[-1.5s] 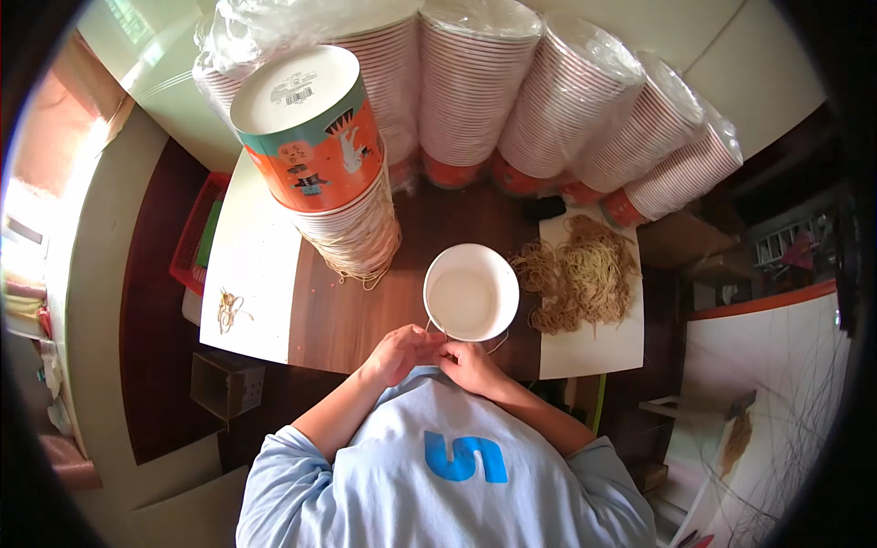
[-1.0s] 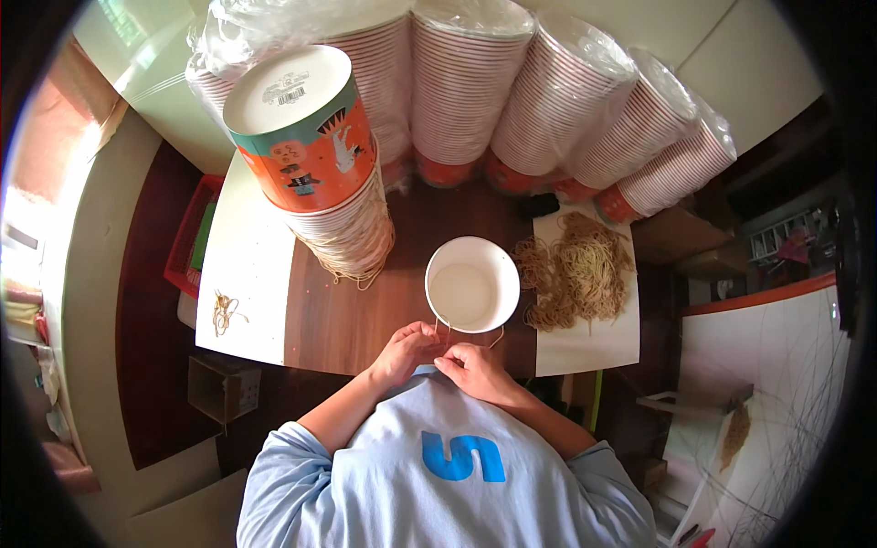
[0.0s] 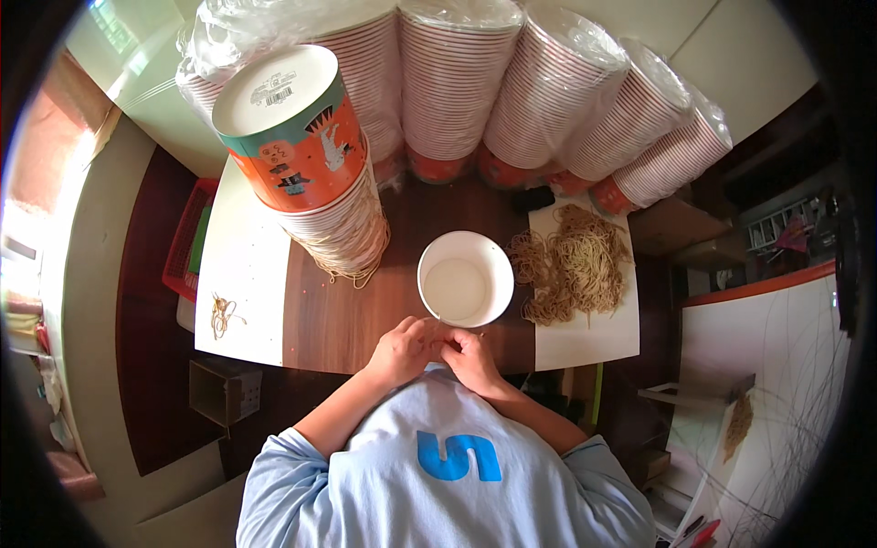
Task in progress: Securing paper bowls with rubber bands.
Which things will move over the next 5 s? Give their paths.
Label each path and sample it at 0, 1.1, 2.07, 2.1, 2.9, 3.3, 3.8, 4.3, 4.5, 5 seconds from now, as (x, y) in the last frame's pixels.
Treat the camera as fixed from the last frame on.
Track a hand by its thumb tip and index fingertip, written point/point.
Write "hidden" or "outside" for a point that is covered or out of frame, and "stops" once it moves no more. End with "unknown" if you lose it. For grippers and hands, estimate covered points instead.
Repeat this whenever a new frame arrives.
orange paper bowl with white interior: (465, 279) (441, 277) (433, 281) (433, 280) (434, 280) (434, 281) (432, 281) stops
left hand: (432, 343)/(435, 328) (432, 336)/(433, 328) (430, 340)/(430, 343) (429, 340)/(430, 342) (425, 346)/(426, 335) (421, 342)/(423, 334) (419, 339)/(420, 338) stops

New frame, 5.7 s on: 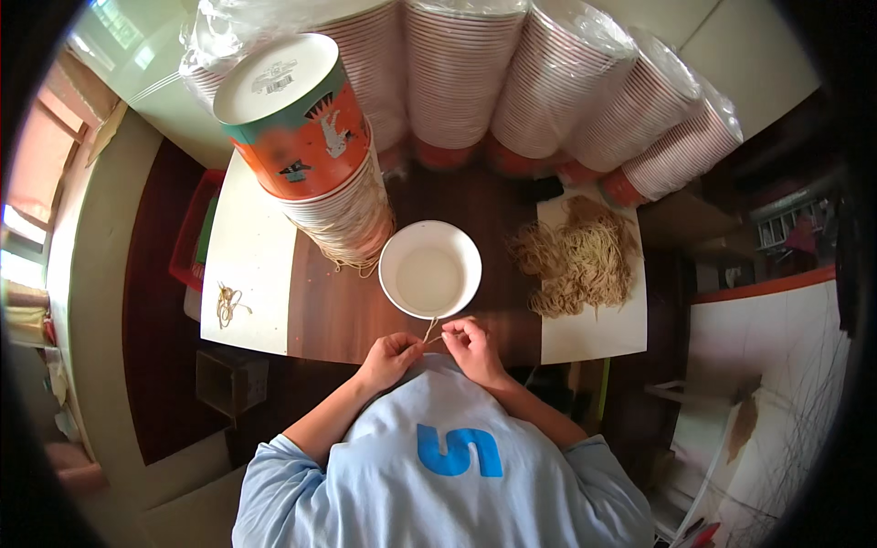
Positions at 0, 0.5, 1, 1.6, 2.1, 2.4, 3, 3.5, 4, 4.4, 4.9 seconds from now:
orange paper bowl with white interior: (430, 270) (432, 284) (450, 280) (459, 294) stops
tan twine string: (430, 333) (428, 341) (445, 345) (371, 324) (432, 302) (433, 307) (428, 317) (428, 322) (427, 325) (431, 328) (433, 310)
left hand: (421, 346)/(425, 348) (430, 352)/(431, 352) (438, 360)/(442, 359) (340, 331)/(339, 333) (408, 292)/(425, 316) (408, 316)/(419, 331) (424, 332)/(425, 342) (419, 319)/(428, 332) (422, 327)/(423, 330) (424, 330)/(423, 329) (426, 318)/(429, 313)
right hand: (443, 336)/(447, 328) (436, 346)/(436, 338) (455, 334)/(456, 333) (486, 338)/(481, 310) (447, 299)/(443, 298) (456, 300)/(456, 297) (428, 337)/(414, 309) (436, 321)/(433, 316) (434, 325)/(431, 320) (436, 325)/(436, 321) (442, 313)/(442, 308)

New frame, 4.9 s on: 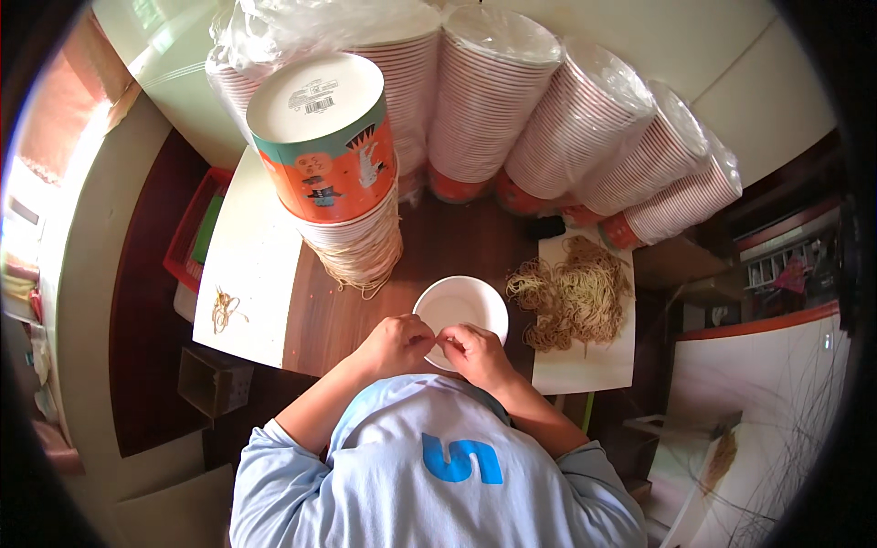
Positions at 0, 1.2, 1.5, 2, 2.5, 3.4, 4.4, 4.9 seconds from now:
tan twine string: (437, 338) (427, 301) (426, 301) (426, 310) (440, 314) (432, 336) (454, 321) (457, 320)
left hand: (429, 346)/(432, 341) (416, 312)/(416, 299) unknown
right hand: (445, 341)/(446, 337) (440, 299)/(442, 301) (437, 300)/(439, 300) (432, 304)/(433, 306) (426, 319)/(427, 316) (437, 345)/(442, 342) (429, 351)/(426, 339) (427, 349)/(428, 343)

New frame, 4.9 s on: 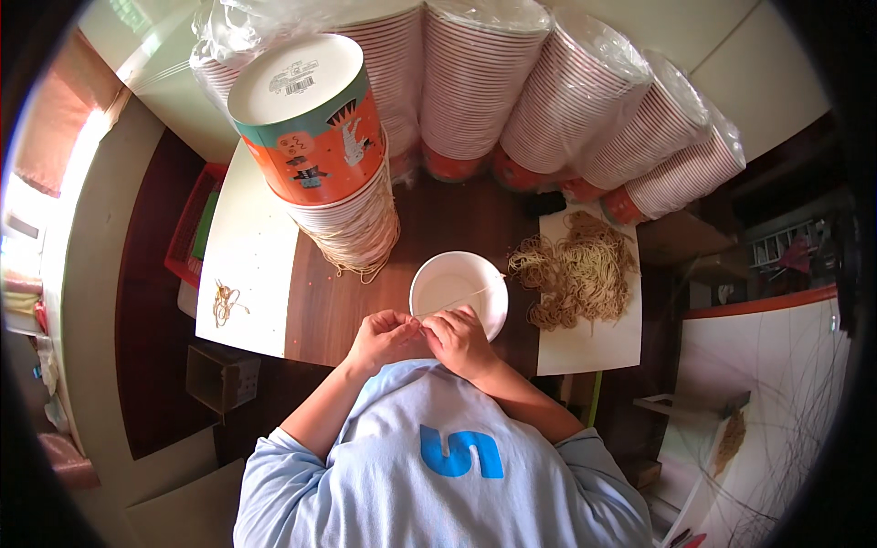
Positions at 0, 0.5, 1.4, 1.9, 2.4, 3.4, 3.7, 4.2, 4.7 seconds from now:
orange paper bowl with white interior: (458, 296) (449, 281) (427, 271) (427, 270) (427, 270) (426, 271) (421, 273) (419, 280) (427, 280)
tan twine string: (458, 300) (445, 289) (426, 282) (425, 278) (427, 278) (424, 280) (414, 280) (420, 293) (420, 303)

